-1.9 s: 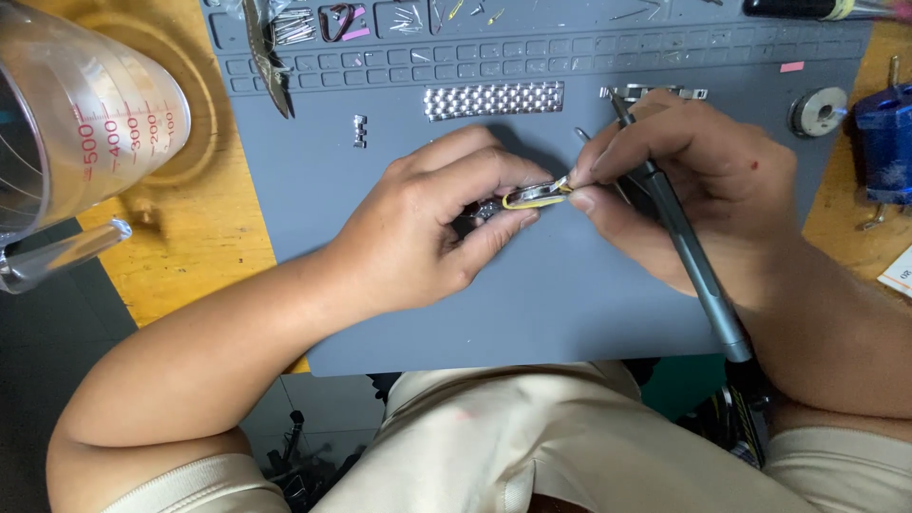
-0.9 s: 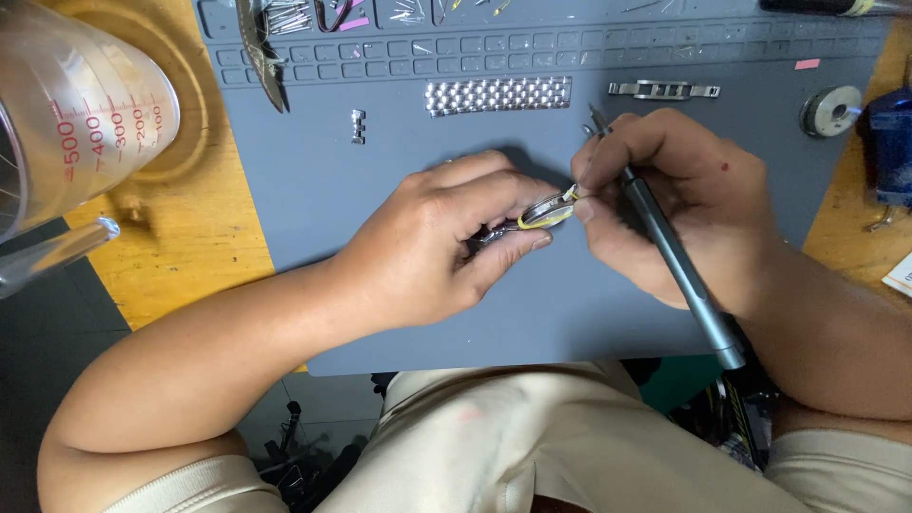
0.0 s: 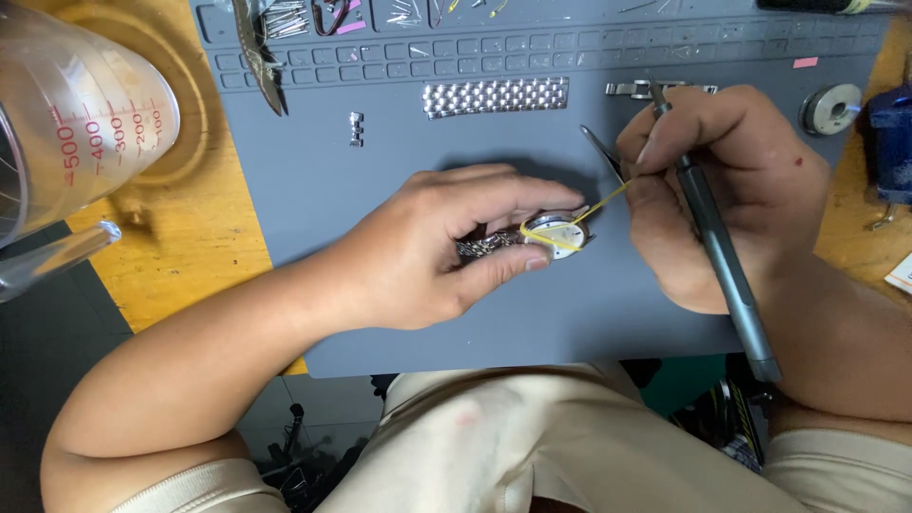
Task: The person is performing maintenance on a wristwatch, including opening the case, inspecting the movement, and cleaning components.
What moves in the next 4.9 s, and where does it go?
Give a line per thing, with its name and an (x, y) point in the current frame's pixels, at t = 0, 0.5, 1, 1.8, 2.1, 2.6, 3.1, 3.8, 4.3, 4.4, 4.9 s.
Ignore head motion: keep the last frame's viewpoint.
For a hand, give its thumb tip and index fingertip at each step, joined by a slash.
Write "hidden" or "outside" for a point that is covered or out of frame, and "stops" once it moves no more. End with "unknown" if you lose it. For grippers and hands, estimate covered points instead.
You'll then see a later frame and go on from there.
silver wristwatch case: (553, 234) (541, 239) (539, 207) (532, 179) (549, 230) (557, 252) (562, 208) (516, 128) (528, 147) (515, 129) (509, 129)
dark gray precision screwdriver: (717, 242) (732, 246) (845, 176) (797, 178) (691, 272) (651, 309) (664, 264) (654, 265) (649, 250) (732, 284) (751, 288)
yellow rubber band: (573, 222) (570, 215) (724, 105) hidden hidden hidden hidden hidden hidden hidden hidden
round steel case back: (557, 238) (543, 245) (541, 210) (533, 182) (549, 234) (554, 246) (562, 208) (575, 224) (557, 203) (554, 186) (551, 184)
steel link bracelet half: (487, 245) (482, 250) (470, 228) (481, 197) (491, 211) (507, 235) hidden hidden (495, 199) (486, 183) (479, 183)
white plastic spacer ring: hidden hidden hidden hidden hidden hidden hidden (516, 129) (528, 147) (515, 129) (509, 129)
left hand: (543, 256)/(575, 201) (525, 262)/(523, 245) (531, 232)/(541, 195) (529, 207)/(523, 178) (545, 238)/(552, 220) (526, 262)/(534, 274) (529, 231)/(538, 238) (499, 165)/(486, 169) (533, 216)/(509, 179) (527, 203)/(506, 164) (527, 200)/(500, 162)
right hand: (637, 175)/(662, 155) (641, 165)/(669, 160) (777, 88)/(808, 69) (668, 126)/(723, 73) (579, 237)/(617, 219) (598, 275)/(603, 278) (567, 242)/(602, 223) (595, 221)/(591, 222) (579, 210)/(615, 170) (637, 210)/(635, 147) (594, 218)/(584, 197)

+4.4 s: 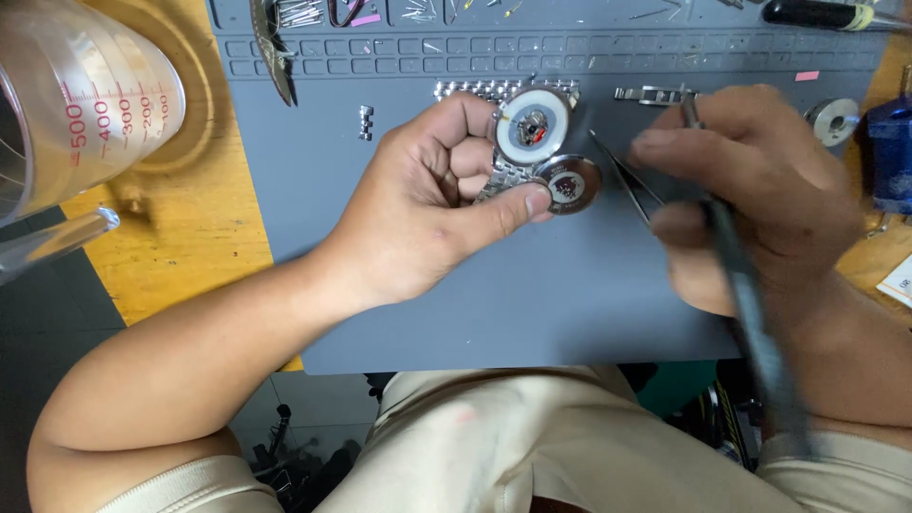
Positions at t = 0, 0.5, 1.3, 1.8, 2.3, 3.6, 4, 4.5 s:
silver wristwatch case: (533, 127) (527, 126) (533, 128) (531, 153) (544, 191) (499, 189) (500, 191) (502, 198)
dark gray precision screwdriver: (744, 285) (763, 289) (741, 234) (674, 263) (686, 288) (657, 277) (642, 280) (652, 285)
round steel case back: (569, 185) (567, 182) (589, 180) (562, 189) hidden hidden hidden hidden
steel link bracelet half: (502, 180) (495, 180) (502, 177) (542, 198) (581, 219) (561, 146) (562, 145) (555, 155)
white plastic spacer ring: (533, 127) (527, 126) (533, 128) (531, 156) (544, 194) (499, 189) (500, 191) (502, 200)
left hand: (542, 200)/(522, 161) (542, 198)/(517, 159) (530, 193)/(521, 156) (519, 191)/(524, 153) (553, 232)/(550, 184) (538, 191)/(539, 188) (537, 189)/(538, 184) (541, 198)/(544, 194)
right hand: (652, 210)/(651, 149) (608, 218)/(599, 196) (614, 185)/(646, 139) (572, 242)/(590, 175) (585, 220)/(592, 203) (572, 235)/(577, 206) (565, 232)/(571, 206) (569, 233)/(578, 223)

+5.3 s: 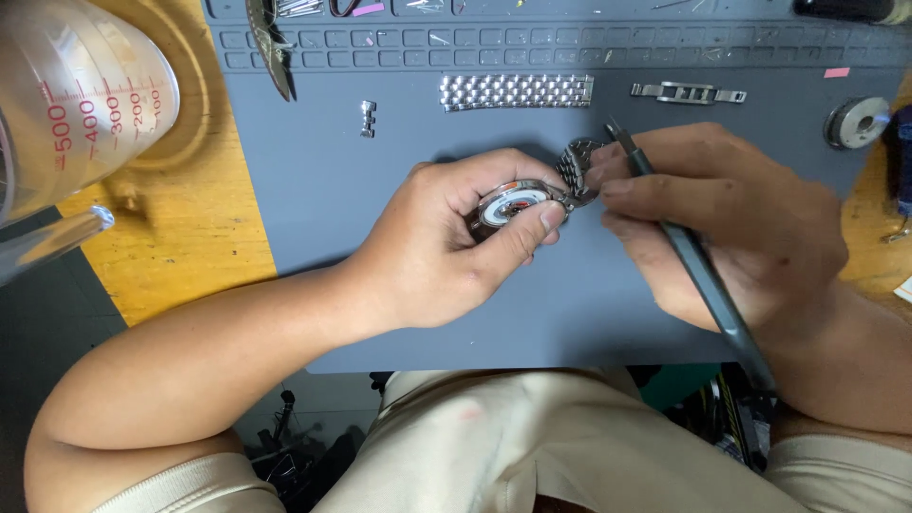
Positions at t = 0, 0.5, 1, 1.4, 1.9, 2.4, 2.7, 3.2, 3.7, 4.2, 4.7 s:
silver wristwatch case: (513, 205) (540, 229) (531, 217) (525, 212) (521, 218) (521, 220) (518, 223) (499, 207) (405, 129) (394, 151) (467, 229)
dark gray precision screwdriver: (694, 264) (671, 280) (662, 265) (660, 264) (648, 261) (792, 88) (713, 83) (680, 258) (686, 205) (685, 184) (668, 184)
steel link bracelet half: (579, 164) (583, 172) (575, 171) (574, 172) (571, 178) (587, 187) (587, 191) (621, 125) (636, 105) (635, 99) (619, 105)
white plastic spacer ring: (513, 207) (522, 214) (531, 221) (525, 217) (521, 221) (520, 223) (518, 225) (499, 211) hidden hidden hidden
left hand: (557, 210)/(563, 208) (569, 237)/(576, 221) (563, 227)/(569, 215) (560, 224)/(565, 213) (558, 229)/(551, 222) (559, 233)/(552, 230) (559, 239)/(549, 236) (553, 214)/(552, 212) (351, 146)/(361, 146) (340, 180)/(353, 181) (404, 224)/(422, 189)
right hand: (607, 216)/(615, 197) (590, 217)/(594, 222) (596, 177)/(601, 194) (591, 179)/(598, 185) (602, 177)/(594, 186) outside/(802, 25) outside/(726, 15) (617, 185)/(616, 197) (647, 124)/(658, 151) (642, 115)/(658, 135) (626, 123)/(649, 138)

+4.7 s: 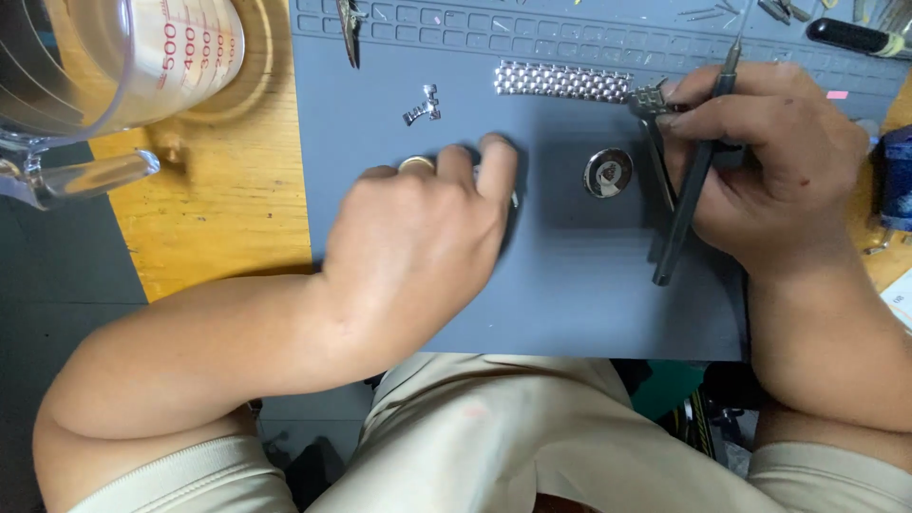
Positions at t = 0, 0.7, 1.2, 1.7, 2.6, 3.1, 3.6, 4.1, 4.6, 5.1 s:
silver wristwatch case: (510, 200) hidden hidden (539, 241) (544, 215) (561, 221) (576, 219) (569, 190) (571, 166) (584, 156)
dark gray precision screwdriver: (697, 168) (564, 185) (609, 219) (611, 187) (630, 202) (643, 230) (626, 218) (637, 209) (637, 201) (884, 251)
round steel case back: (607, 172) (607, 172) (607, 172) (607, 172) (607, 172) (607, 172) (605, 175) (613, 169) (627, 156) (708, 126)
steel link bracelet half: (651, 101) (529, 104) (550, 114) (548, 116) (559, 127) (554, 127) (547, 119) stops
white plastic spacer ring: hidden hidden hidden hidden hidden hidden hidden (570, 191) (572, 165) (585, 156)
left hand: (451, 191)/(472, 159) (499, 253)/(511, 246) (539, 232)/(521, 187) (526, 213)/(512, 194) (522, 216)/(515, 186) (525, 217)/(526, 195) (588, 235)/(583, 213) (576, 208)/(588, 195) (586, 177)/(612, 163) (590, 163)/(620, 156)
right hand: (662, 113)/(684, 126) (560, 130)/(537, 145) (605, 180)/(591, 180) (576, 153)/(602, 136) (644, 158)/(628, 157) (631, 189)/(622, 180) (609, 201)/(619, 176) (618, 201)/(631, 175) (617, 181)/(637, 163) (769, 177)/(734, 141)

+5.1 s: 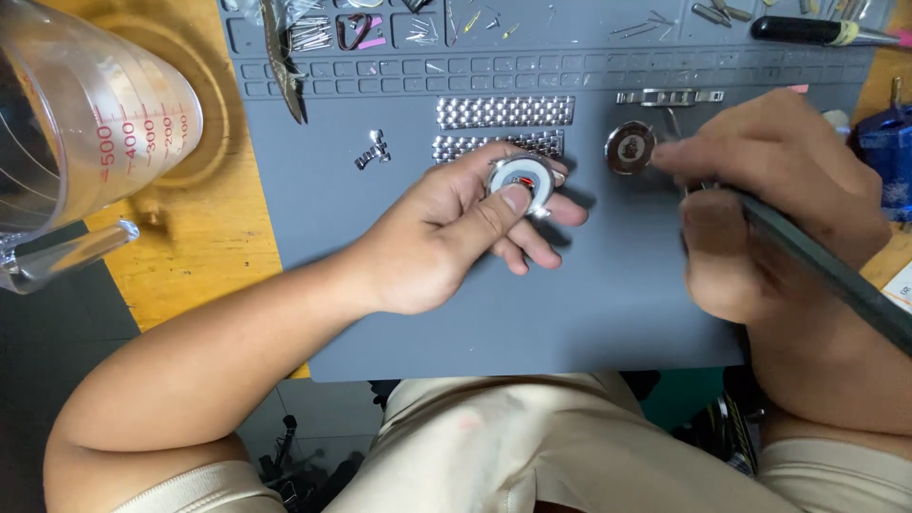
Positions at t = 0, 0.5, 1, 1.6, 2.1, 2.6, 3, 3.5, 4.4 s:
silver wristwatch case: (520, 185) (545, 211) (540, 209) (540, 180) (536, 175) (527, 173) (522, 198) (522, 205) (522, 217)
dark gray precision screwdriver: (812, 264) (717, 325) (741, 240) (735, 216) (715, 245) (750, 300) (707, 309) (687, 313) (673, 315)
white plastic spacer ring: (520, 185) (545, 215) (539, 213) (544, 189) (543, 174) stops
left hand: (522, 193)/(559, 180) (546, 234)/(570, 190) (543, 231)/(569, 189) (523, 205)/(554, 154) (514, 185)/(545, 147) (519, 201)/(518, 171) (527, 215)/(549, 188) (530, 215)/(546, 205) (533, 222)/(567, 202)
right hand: (690, 196)/(664, 158) (607, 294)/(636, 254) (629, 237)/(636, 214) (625, 196)/(634, 182) (586, 203)/(596, 206) (659, 256)/(661, 231) (607, 273)/(617, 243) (593, 280)/(607, 250) (588, 265)/(603, 245)

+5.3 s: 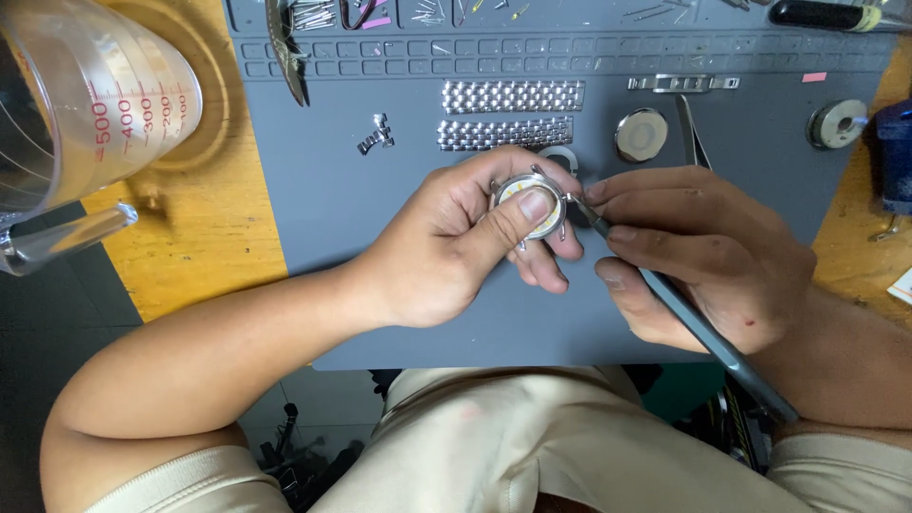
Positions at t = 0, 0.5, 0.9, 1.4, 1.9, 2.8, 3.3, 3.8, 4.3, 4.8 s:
silver wristwatch case: (529, 205) (529, 202) (531, 206) (517, 190) (499, 207) (519, 216) (498, 156) (478, 134) (511, 137) (541, 158)
dark gray precision screwdriver: (684, 313) (675, 311) (678, 314) (721, 293) (662, 322) (687, 278) (655, 233) (600, 263) (633, 191) (770, 287)
watch crown with thin stem: (569, 197) (567, 192) (576, 200) (571, 201) (566, 201) (591, 219) (580, 165) hidden hidden hidden
left hand: (539, 198)/(573, 194) (539, 209)/(571, 191) (538, 200)/(573, 198) (538, 198)/(559, 182) (558, 212)/(558, 195) (577, 227)/(572, 228) (503, 145)/(544, 125) (472, 127)/(516, 86) (473, 146)/(529, 71) (533, 177)/(561, 95)
right hand: (601, 269)/(615, 238) (595, 271)/(607, 236) (606, 277)/(615, 241) (650, 262)/(628, 229) (583, 301)/(572, 264) (607, 231)/(617, 241) (588, 186)/(598, 202) (569, 208)/(555, 227) (644, 155)/(612, 168) (646, 249)/(640, 208)

